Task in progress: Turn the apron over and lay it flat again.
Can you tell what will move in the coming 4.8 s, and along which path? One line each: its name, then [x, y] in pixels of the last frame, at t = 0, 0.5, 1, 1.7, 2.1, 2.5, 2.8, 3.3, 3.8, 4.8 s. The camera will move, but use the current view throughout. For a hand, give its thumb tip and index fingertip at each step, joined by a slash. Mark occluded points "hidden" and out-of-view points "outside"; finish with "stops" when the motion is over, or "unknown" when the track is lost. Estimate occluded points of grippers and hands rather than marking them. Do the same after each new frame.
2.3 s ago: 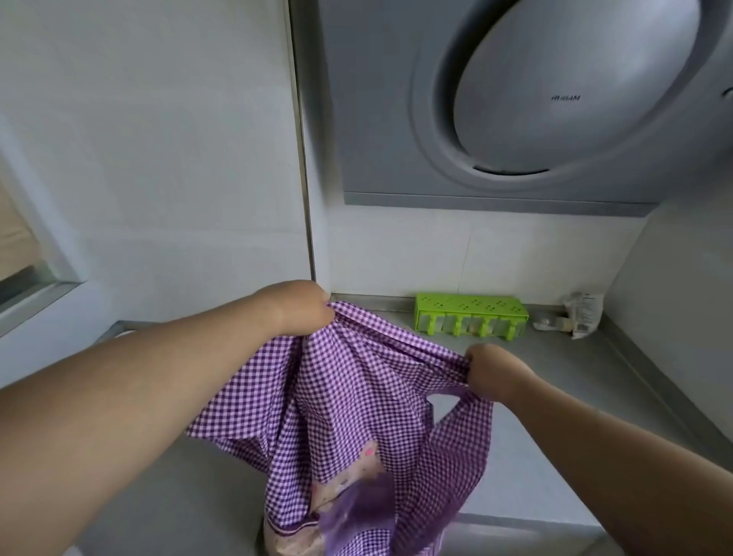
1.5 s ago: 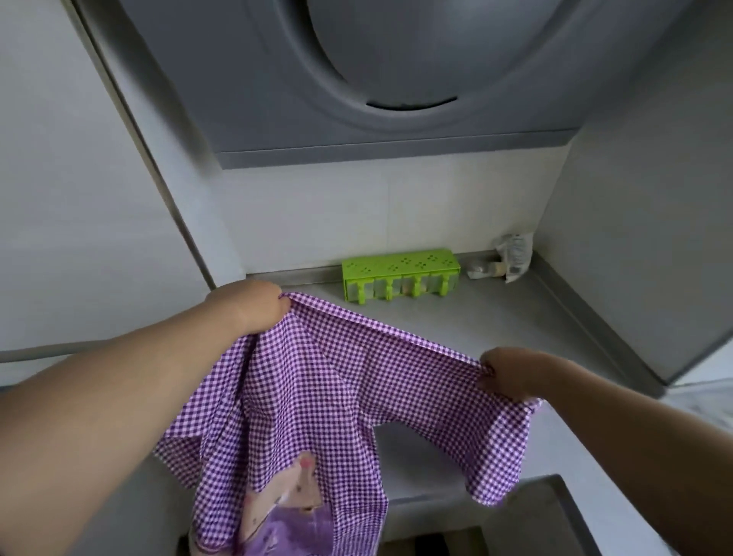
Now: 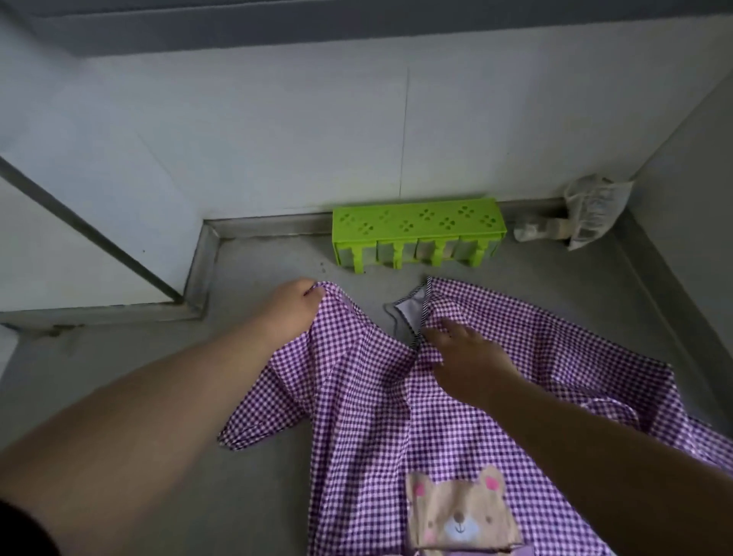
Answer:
purple gingham apron with bear pocket: [429, 418] [420, 415] [423, 412] [416, 415] [414, 416] [410, 416] [407, 417] [408, 418] [405, 420] [395, 413]
left hand: [320, 286]/[319, 303] [311, 326]/[291, 316] [368, 306]/[379, 292] [277, 384]/[286, 357] [276, 389]/[290, 360] [238, 392]/[224, 400] [136, 400]/[124, 391] [233, 444]/[233, 410] [201, 400]/[198, 399] [209, 407]/[201, 377]
right hand: [432, 364]/[434, 321] [414, 379]/[440, 334] [414, 381]/[440, 338] [422, 366]/[385, 331] [416, 373]/[387, 326] [410, 378]/[387, 323] [405, 375]/[389, 322] [408, 381]/[389, 322] [399, 383]/[389, 323] [399, 380]/[387, 318]

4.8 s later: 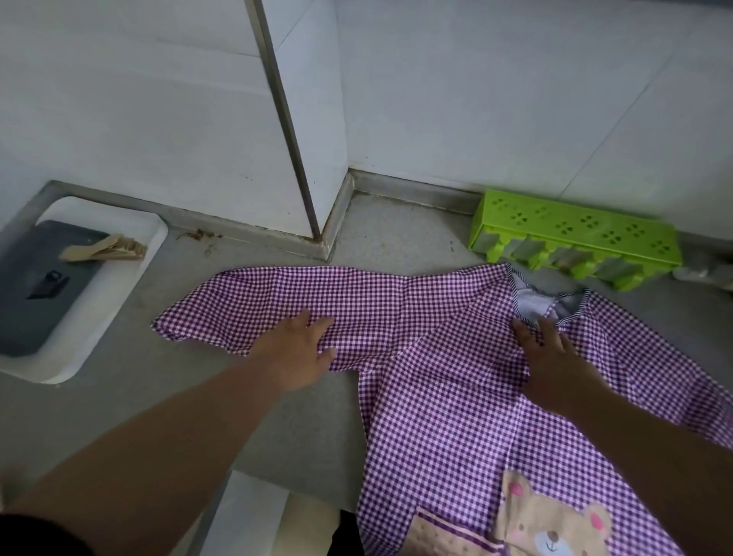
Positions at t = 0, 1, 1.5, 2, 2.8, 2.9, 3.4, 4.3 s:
purple gingham apron with bear pocket: [515, 413] [500, 403] [507, 396] [490, 421] [485, 420] [486, 419] [496, 416] [492, 413]
left hand: [330, 347]/[322, 316] [377, 405]/[365, 386] [346, 384]/[336, 377] [347, 502]/[356, 472] [330, 460]/[308, 441] [346, 447]/[328, 410] [340, 402]/[332, 426] [338, 421]/[337, 390]
right hand: [516, 381]/[519, 316] [478, 425]/[505, 340] [480, 480]/[492, 387] [492, 473]/[494, 379] [488, 478]/[492, 377] [487, 474]/[493, 377] [491, 470]/[495, 375] [493, 477]/[490, 378]

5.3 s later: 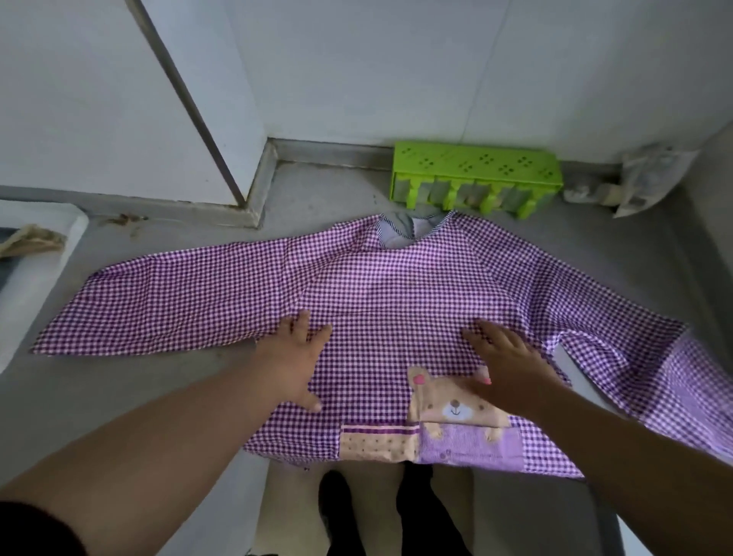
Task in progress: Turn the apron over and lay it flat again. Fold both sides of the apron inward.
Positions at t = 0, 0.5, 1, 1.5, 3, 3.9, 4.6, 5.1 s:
purple gingham apron with bear pocket: [407, 332] [422, 333] [429, 328] [437, 332] [418, 321] [405, 329] [394, 328] [404, 327]
left hand: [322, 404]/[326, 319] [392, 376]/[387, 307] [397, 374]/[399, 296] [400, 367]/[403, 295] [357, 202]/[346, 207] [248, 281]/[232, 275] [166, 310]/[152, 306] [330, 242]/[346, 279]
right hand: [456, 374]/[468, 320] [542, 355]/[550, 341] [582, 357]/[602, 301] [509, 345]/[527, 280] [450, 318]/[460, 252] [398, 297]/[386, 254] [383, 305]/[383, 248] [371, 273]/[408, 252]

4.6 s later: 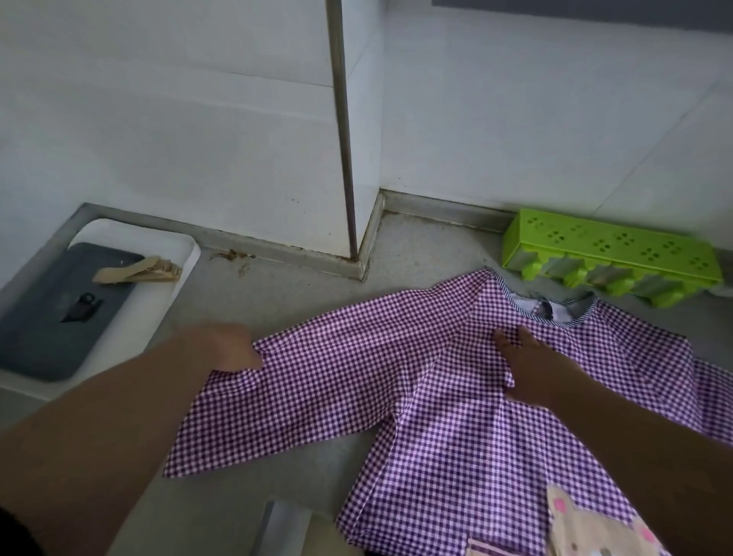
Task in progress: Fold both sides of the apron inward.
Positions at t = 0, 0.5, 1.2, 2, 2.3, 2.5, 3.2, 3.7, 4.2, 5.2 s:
purple gingham apron with bear pocket: [515, 424] [539, 433] [551, 442] [554, 446] [556, 450] [556, 450] [557, 463] [530, 438] [507, 403] [524, 416]
left hand: [270, 364]/[250, 352] [480, 334]/[494, 378] [453, 407]/[466, 377] [462, 421]/[456, 416] [478, 411]/[482, 395] [473, 409]/[499, 384] [486, 409]/[474, 356] [428, 389]/[409, 315] [485, 392]/[494, 359] [539, 419]/[556, 391]
right hand: [494, 389]/[496, 323] [490, 354]/[515, 325] [482, 458]/[504, 401] [545, 403]/[548, 414] [623, 414]/[625, 409] [651, 438]/[668, 431] [591, 432]/[596, 382] [547, 414]/[560, 350] [549, 368]/[565, 324] outside

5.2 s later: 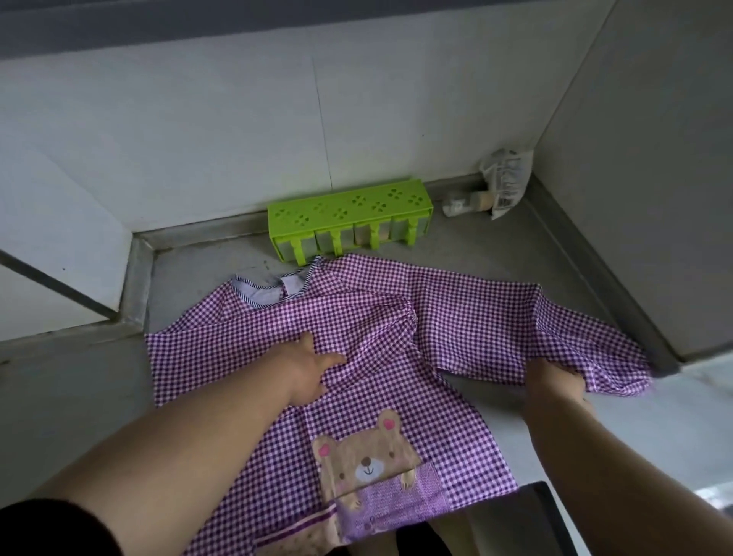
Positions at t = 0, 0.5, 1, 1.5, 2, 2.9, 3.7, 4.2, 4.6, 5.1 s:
purple gingham apron with bear pocket: [321, 390] [318, 393] [311, 403] [305, 408] [304, 407] [309, 407] [313, 406] [350, 383] [355, 379] [354, 387]
left hand: [328, 387]/[345, 354] [323, 382]/[337, 351] [285, 374]/[286, 358] [207, 343]/[219, 354] [267, 337]/[268, 335] [184, 365]/[182, 371] [245, 430]/[241, 383] [280, 388]/[284, 345] [268, 405]/[258, 355] [230, 480]/[183, 473]
right hand: [529, 377]/[544, 376] [521, 294]/[510, 297] [323, 343]/[321, 351] [337, 404]/[311, 365] [324, 388]/[284, 362] [326, 390]/[313, 323] [354, 393]/[338, 329] [394, 370]/[387, 304] [373, 408]/[348, 352] [341, 455]/[318, 394]

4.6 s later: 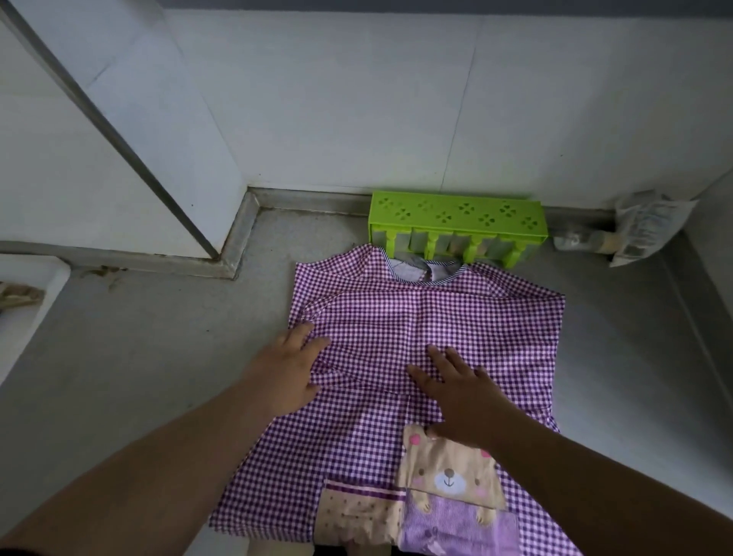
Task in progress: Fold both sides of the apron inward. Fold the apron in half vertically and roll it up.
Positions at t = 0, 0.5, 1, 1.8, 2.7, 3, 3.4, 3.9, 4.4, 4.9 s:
purple gingham apron with bear pocket: [412, 390] [411, 398] [396, 416] [395, 441] [399, 455] [394, 507] [381, 539] outside [385, 491] [397, 456]
left hand: [322, 385]/[325, 333] [272, 441]/[233, 418] [232, 525]/[220, 514] [223, 549]/[239, 553] outside [240, 516]/[251, 505] [232, 543]/[251, 547] [231, 555]/[251, 524] [274, 480]/[280, 421] [314, 433]/[360, 389]
right hand: [424, 425]/[412, 359] [382, 461]/[376, 393] [375, 534]/[365, 435] outside outside [593, 555]/[553, 555] outside outside outside/[602, 550] outside/[521, 518]

